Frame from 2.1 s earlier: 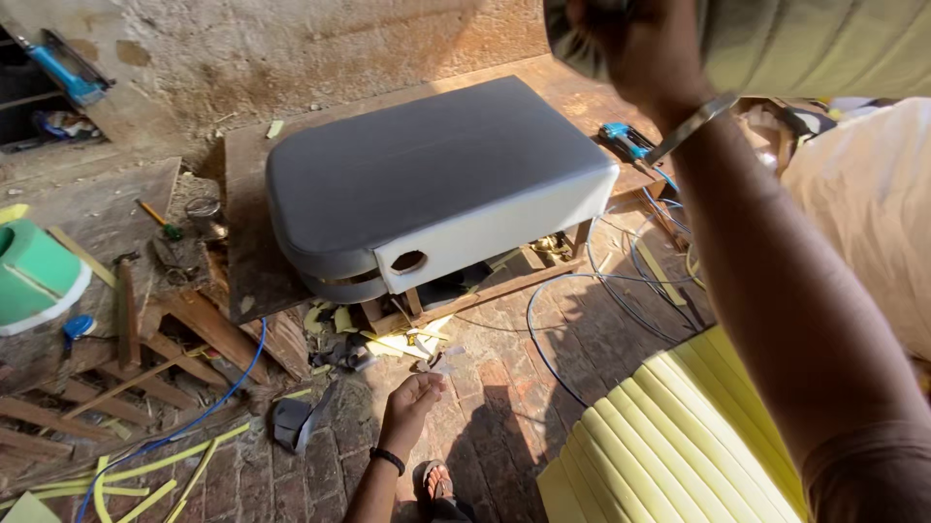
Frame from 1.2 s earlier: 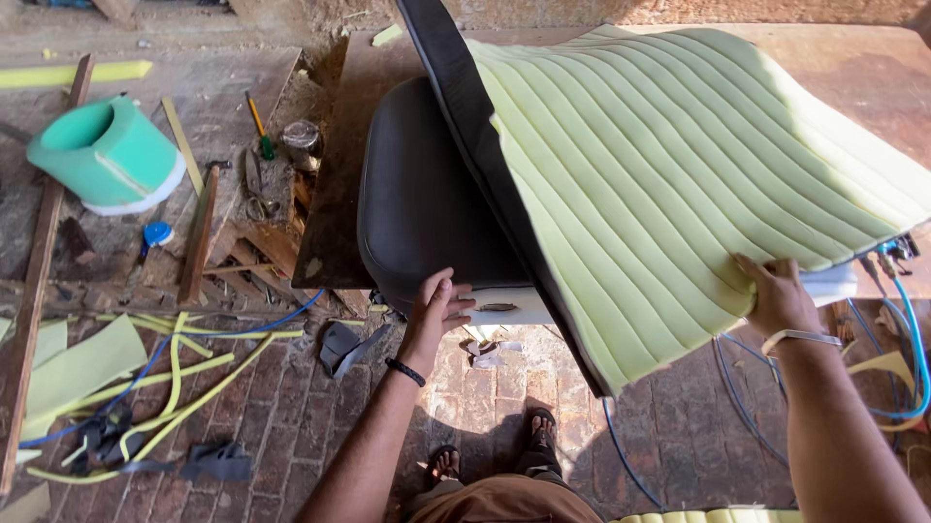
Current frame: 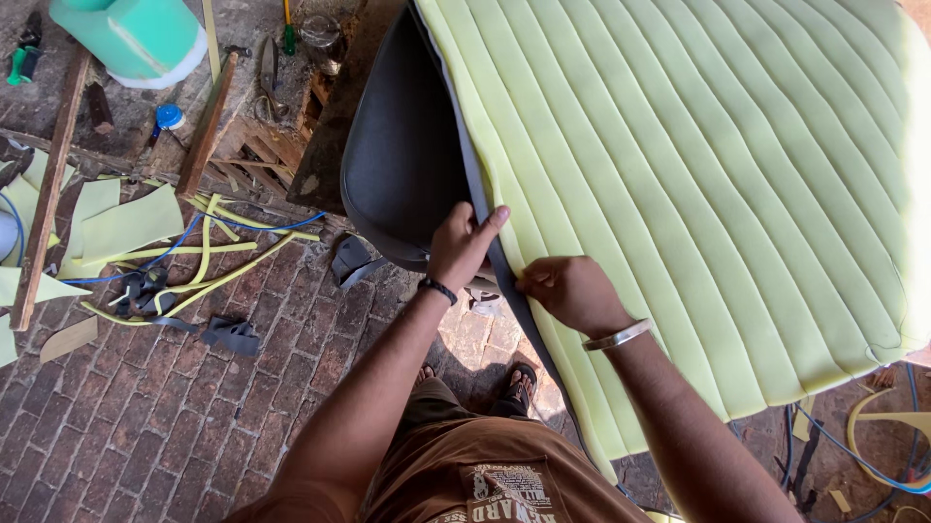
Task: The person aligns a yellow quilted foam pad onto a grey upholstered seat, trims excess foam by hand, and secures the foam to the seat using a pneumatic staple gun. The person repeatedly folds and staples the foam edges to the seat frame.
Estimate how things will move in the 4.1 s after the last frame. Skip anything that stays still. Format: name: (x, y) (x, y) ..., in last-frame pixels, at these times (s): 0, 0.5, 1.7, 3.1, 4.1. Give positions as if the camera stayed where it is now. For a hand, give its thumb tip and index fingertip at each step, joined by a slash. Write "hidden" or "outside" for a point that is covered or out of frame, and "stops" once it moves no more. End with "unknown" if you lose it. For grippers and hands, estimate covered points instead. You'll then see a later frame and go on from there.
yellow quilted foam pad with grey backing: (691, 189) (668, 200) (502, 143) (472, 144) (489, 161)
left hand: (502, 212)/(477, 232) (479, 109)/(477, 134) (314, 230)/(329, 240) (351, 273)/(358, 283) (385, 272)/(395, 281)
right hand: (523, 288)/(527, 281) (514, 311)/(532, 241) (365, 268)/(371, 232) (373, 202)/(389, 201) (397, 236)/(408, 236)

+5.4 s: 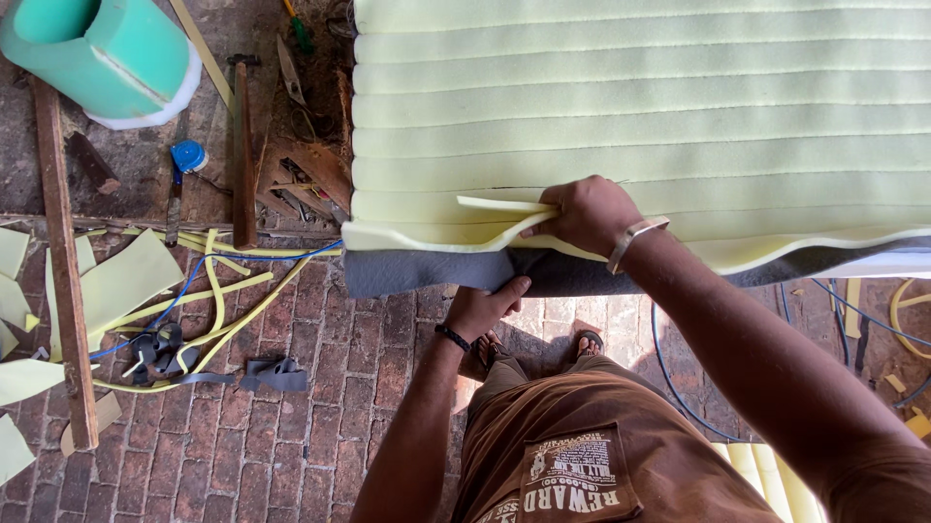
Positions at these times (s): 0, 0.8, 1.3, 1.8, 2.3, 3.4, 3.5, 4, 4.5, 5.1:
yellow quilted foam pad with grey backing: (640, 123) (661, 122) (666, 104) (659, 97) (687, 91) (693, 121) (694, 118) (668, 126) (652, 137) (671, 139)
left hand: (526, 281)/(517, 295) (532, 247)/(530, 255) (582, 245)/(585, 263) (596, 247)/(597, 263) (569, 258)/(572, 291) (634, 279)/(638, 298) (639, 280)/(637, 296) (607, 269)/(622, 304) (691, 296)/(690, 316) (691, 304)/(686, 321)
right hand: (529, 235)/(545, 221) (577, 239)/(598, 225) (583, 227)/(598, 214) (600, 223)/(609, 207) (626, 218)/(642, 194) (674, 255)/(687, 236) (681, 240)/(695, 225) (686, 249)/(702, 234) (711, 265)/(720, 253) (721, 295)/(726, 261)

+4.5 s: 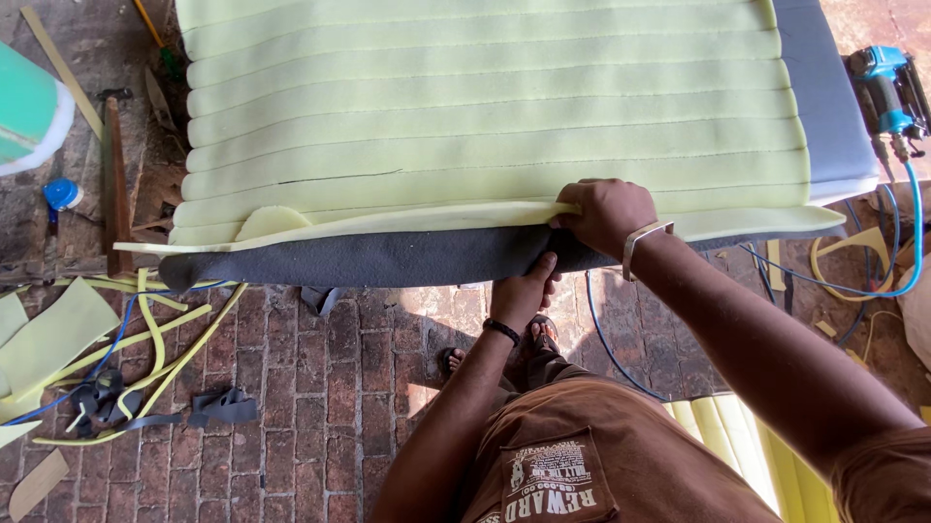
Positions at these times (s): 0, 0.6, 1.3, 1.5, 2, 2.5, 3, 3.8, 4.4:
yellow quilted foam pad with grey backing: (487, 116) (501, 115) (518, 120) (508, 112) (497, 118) (491, 119) (489, 104) (502, 108) (553, 84)
left hand: (553, 257)/(558, 276) (552, 264)/(555, 281) (581, 246)/(590, 261) (578, 251)/(583, 276) (614, 253)/(609, 264) (662, 248)/(662, 263) (663, 253)/(659, 270) (650, 242)/(644, 251) (476, 255)/(476, 259)
right hand: (557, 225)/(566, 213) (566, 251)/(571, 220) (592, 239)/(584, 203) (601, 192)/(604, 170) (646, 183)/(648, 171) (679, 225)/(686, 217) (720, 242)/(719, 218) (765, 191)/(759, 170) (724, 160)/(726, 125)

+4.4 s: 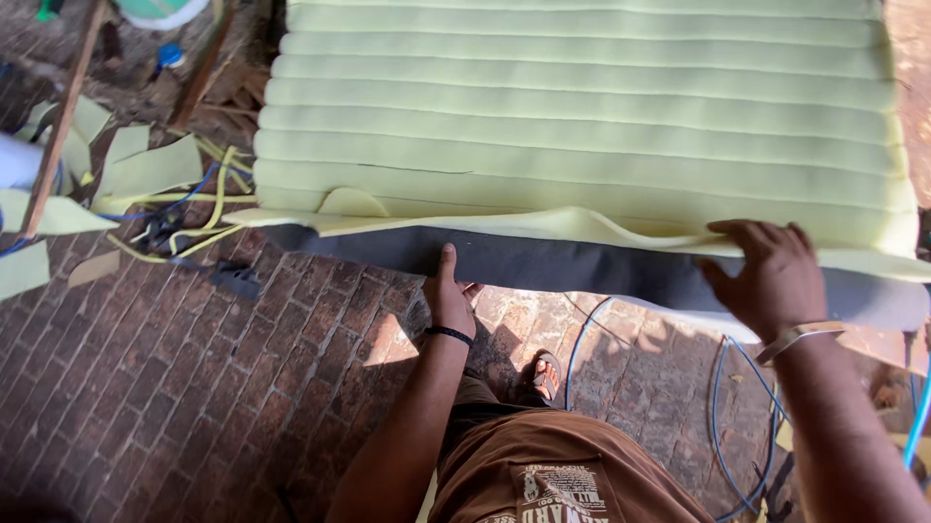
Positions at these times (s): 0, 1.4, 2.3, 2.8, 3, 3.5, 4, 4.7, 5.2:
yellow quilted foam pad with grey backing: (575, 131) (529, 64) (537, 81) (538, 68) (533, 76) (542, 88) (540, 87) (535, 100) (533, 92)
left hand: (451, 248)/(457, 254) (431, 173)/(434, 174) (420, 214)/(420, 205) (410, 202)/(412, 209) (401, 197)/(410, 199) (404, 204)/(414, 207) (400, 209)/(408, 206) (405, 213)/(413, 218) (397, 209)/(406, 208)
right hand: (705, 267)/(720, 234) (445, 159)/(452, 155) (423, 198)/(426, 200) (408, 183)/(412, 188) (391, 195)/(408, 189) (402, 186)/(406, 196) (401, 176)/(404, 190) (403, 207)/(409, 205) (406, 180)/(403, 182)

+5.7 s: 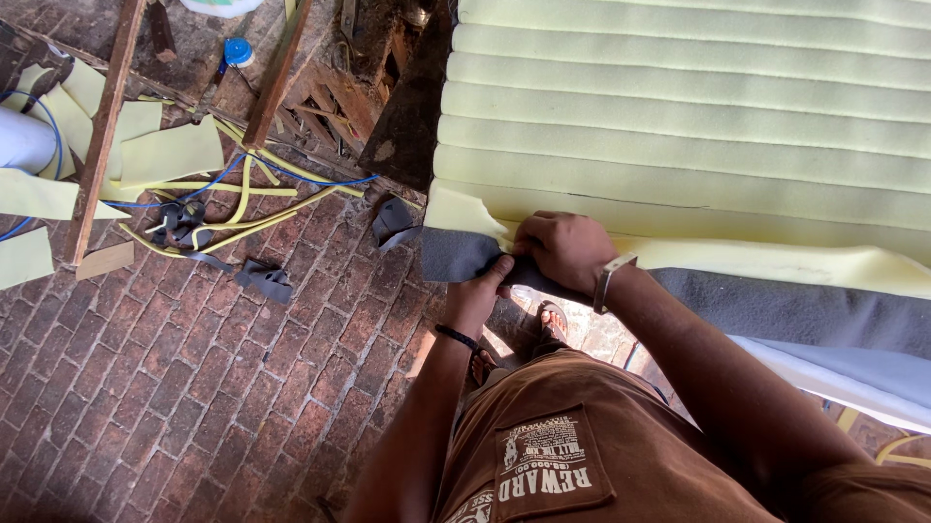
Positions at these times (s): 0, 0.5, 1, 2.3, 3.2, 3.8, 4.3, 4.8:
yellow quilted foam pad with grey backing: (691, 138) (688, 135) (691, 138) (713, 141) (750, 178) (760, 151) (747, 161) (745, 165)
yellow foam offcut strip: hidden hidden hidden hidden (917, 299) outside outside outside
left hand: (508, 258)/(506, 260) (496, 276)/(501, 289) (504, 255)/(508, 264) (574, 212)/(562, 181) (553, 226)/(548, 184) (511, 215)/(516, 176) (766, 253)/(771, 216) (759, 256)/(766, 217)
right hand: (520, 245)/(522, 240) (523, 224)/(524, 221) (529, 244)/(526, 237) (577, 267)/(568, 253) (692, 293)/(694, 260) (781, 318)/(779, 306) (815, 346)/(792, 319) (922, 377)/outside

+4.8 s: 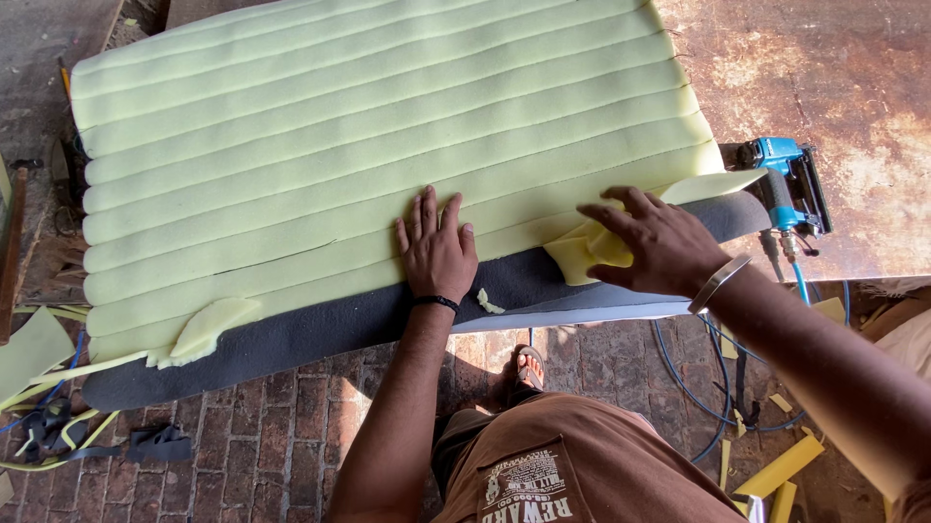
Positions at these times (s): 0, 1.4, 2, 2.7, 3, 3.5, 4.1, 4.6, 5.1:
yellow quilted foam pad with grey backing: (393, 167) (379, 177) (362, 161) (346, 184) (353, 180) (358, 185) (369, 177) (376, 180) (376, 171)
yellow foam offcut strip: (611, 240) (616, 163) (560, 197) (600, 200) (626, 193) (682, 211) (747, 216) (749, 196) (871, 357)
left hand: (465, 228)/(453, 195) (467, 233)/(455, 201) (511, 282)/(506, 244) (511, 235)/(502, 242) (520, 236)/(510, 244) stops
right hand: (599, 270)/(591, 210) (580, 232)/(593, 205) (539, 286)/(571, 188) (559, 250)/(582, 239) (574, 256)/(618, 230) (621, 261)/(683, 230) (705, 228)/(721, 226) (704, 232)/(716, 227) outside/(920, 390)

